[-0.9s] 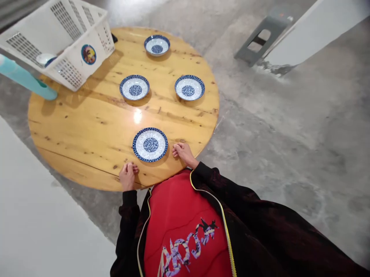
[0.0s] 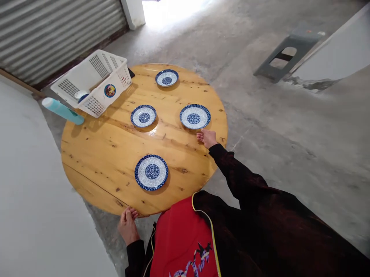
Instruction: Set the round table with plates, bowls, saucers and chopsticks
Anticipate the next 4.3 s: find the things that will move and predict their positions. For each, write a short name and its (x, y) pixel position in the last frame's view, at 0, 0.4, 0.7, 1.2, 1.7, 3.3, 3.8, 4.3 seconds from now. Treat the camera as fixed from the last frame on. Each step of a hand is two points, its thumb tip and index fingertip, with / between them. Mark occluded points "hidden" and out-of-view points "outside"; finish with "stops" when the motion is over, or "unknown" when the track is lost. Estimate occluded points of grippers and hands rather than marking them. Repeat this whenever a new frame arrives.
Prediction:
blue and white patterned plate: (143, 116) (143, 116) (143, 116) (143, 116) (143, 116) hidden (141, 135) (97, 239)
right hand: (201, 130)/(201, 131) (198, 127)/(201, 126) (197, 130)/(200, 128) (197, 130)/(199, 128) (189, 134)/(189, 135) unknown

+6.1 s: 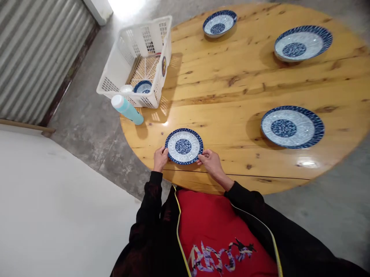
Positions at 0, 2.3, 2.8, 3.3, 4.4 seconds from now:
left hand: (167, 148)/(164, 154) (168, 144)/(167, 147) (169, 144)/(167, 148) (158, 146)/(160, 150) (152, 148)/(155, 150)
right hand: (198, 156)/(200, 155) (194, 152)/(195, 150) (194, 150)/(196, 151) (206, 161)/(207, 164) (196, 162)/(199, 167)

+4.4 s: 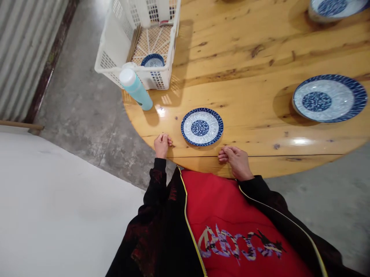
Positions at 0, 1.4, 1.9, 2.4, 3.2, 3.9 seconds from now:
left hand: (167, 134)/(169, 136) (176, 140)/(178, 147) (283, 187)/(279, 193) outside outside outside
right hand: (221, 145)/(223, 150) (225, 159)/(227, 162) (349, 214)/(329, 207) outside outside outside

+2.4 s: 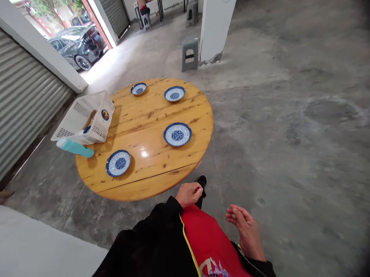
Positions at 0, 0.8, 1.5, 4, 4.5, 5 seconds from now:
left hand: (200, 188)/(201, 194) (244, 122)/(248, 125) (238, 84)/(242, 85) (141, 64)/(142, 65) (130, 68)/(131, 69) (115, 73)/(116, 74)
right hand: (231, 206)/(232, 206) (269, 124)/(267, 132) (251, 76)/(248, 84) unknown

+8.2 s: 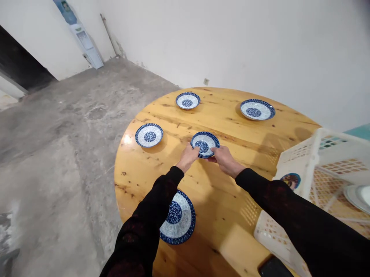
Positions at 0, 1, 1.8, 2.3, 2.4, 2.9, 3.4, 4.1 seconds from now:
stack of blue and white bowls: (205, 145) (195, 136) stops
left hand: (200, 148)/(199, 145) (187, 134)/(187, 138) (211, 176)/(206, 173) (160, 197)/(163, 191) (144, 215)/(148, 206) outside (72, 254)/(80, 248) (120, 167)/(125, 168)

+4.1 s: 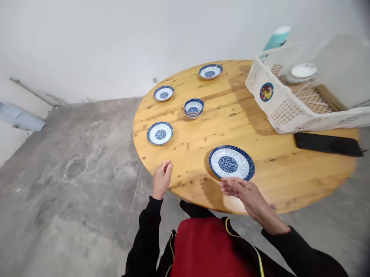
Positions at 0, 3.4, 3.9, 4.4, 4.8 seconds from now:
blue and white bowl: hidden (195, 105) (196, 106) (181, 104) (160, 126)
left hand: (171, 165)/(173, 164) (186, 105)/(186, 106) (187, 105)/(188, 106) (173, 105)/(171, 105) (153, 126)/(153, 127)
right hand: (225, 179)/(222, 180) (224, 122)/(221, 124) (205, 110)/(204, 112) unknown

